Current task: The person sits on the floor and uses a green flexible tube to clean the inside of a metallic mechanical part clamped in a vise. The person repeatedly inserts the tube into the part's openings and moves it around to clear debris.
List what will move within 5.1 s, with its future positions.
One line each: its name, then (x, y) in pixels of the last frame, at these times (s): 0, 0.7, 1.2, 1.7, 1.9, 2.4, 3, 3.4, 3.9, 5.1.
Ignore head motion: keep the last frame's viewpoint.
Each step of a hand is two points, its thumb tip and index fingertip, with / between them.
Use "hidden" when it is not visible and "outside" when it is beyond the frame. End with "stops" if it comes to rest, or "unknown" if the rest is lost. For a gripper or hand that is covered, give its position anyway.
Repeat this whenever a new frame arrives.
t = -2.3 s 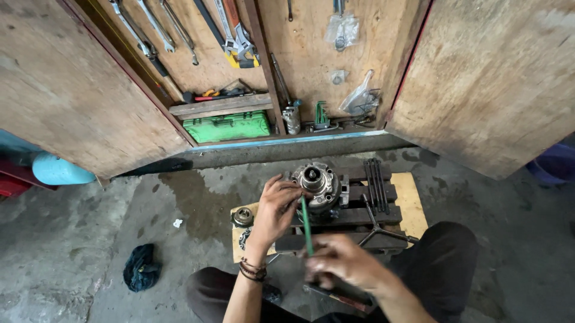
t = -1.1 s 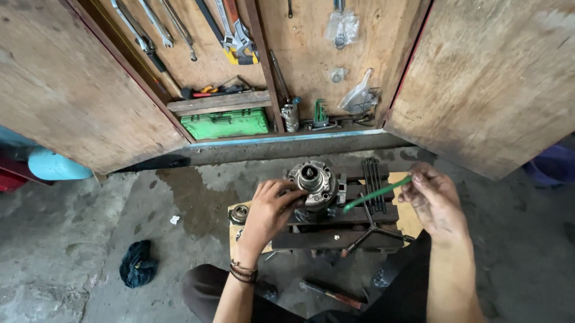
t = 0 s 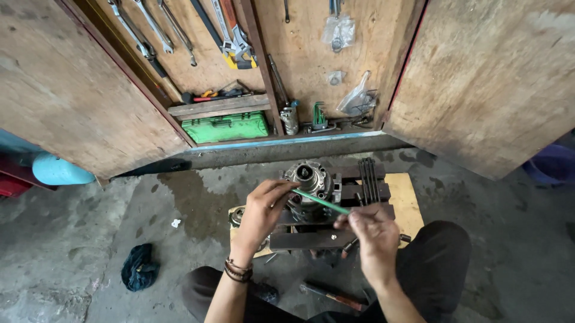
long green hex key: (322, 202) (290, 228) (313, 218) (318, 175) (321, 177) (299, 227) (287, 230) (284, 227) (278, 223) (274, 221)
right hand: (351, 219)/(349, 216) (285, 269)/(290, 258) (327, 251)/(327, 243) (344, 156)/(345, 152) (352, 160)/(352, 157) (305, 269)/(295, 256) (278, 273)/(278, 263) (271, 269)/(268, 258) (256, 262)/(251, 249) (249, 254)/(246, 247)

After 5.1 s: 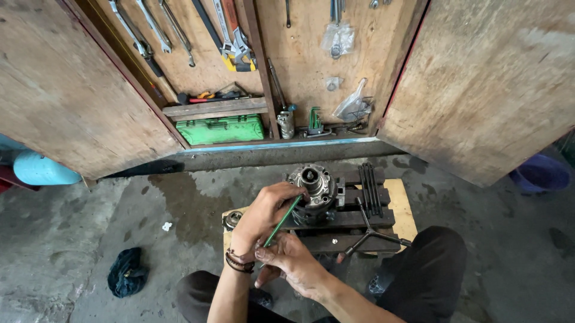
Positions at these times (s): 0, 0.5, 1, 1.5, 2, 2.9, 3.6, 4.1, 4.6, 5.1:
long green hex key: (282, 221) (283, 220) (289, 222) (304, 228) (323, 179) (300, 228) (290, 226) (284, 220) (282, 219) (280, 215)
right hand: (257, 254)/(253, 247) (261, 251)/(256, 248) (271, 256)/(267, 255) (305, 267)/(297, 264) (345, 161)/(345, 157) (295, 269)/(288, 264) (275, 263)/(272, 255) (261, 250)/(254, 245) (257, 246)/(250, 243) (253, 239)/(249, 242)

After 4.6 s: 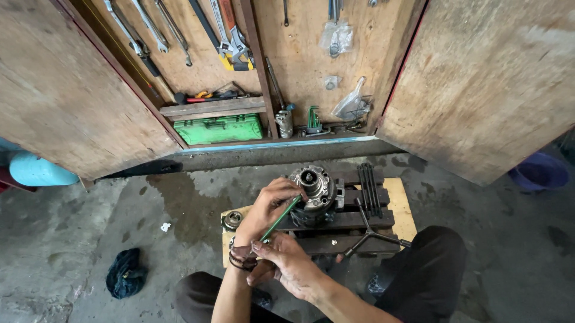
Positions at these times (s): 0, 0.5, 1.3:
long green hex key: (280, 219) (278, 215) (323, 176)
left hand: (295, 206)/(305, 200) (299, 205)/(305, 200) (301, 198)/(301, 188)
right hand: (255, 247)/(248, 244) (251, 240)/(247, 243) (346, 160)/(349, 159)

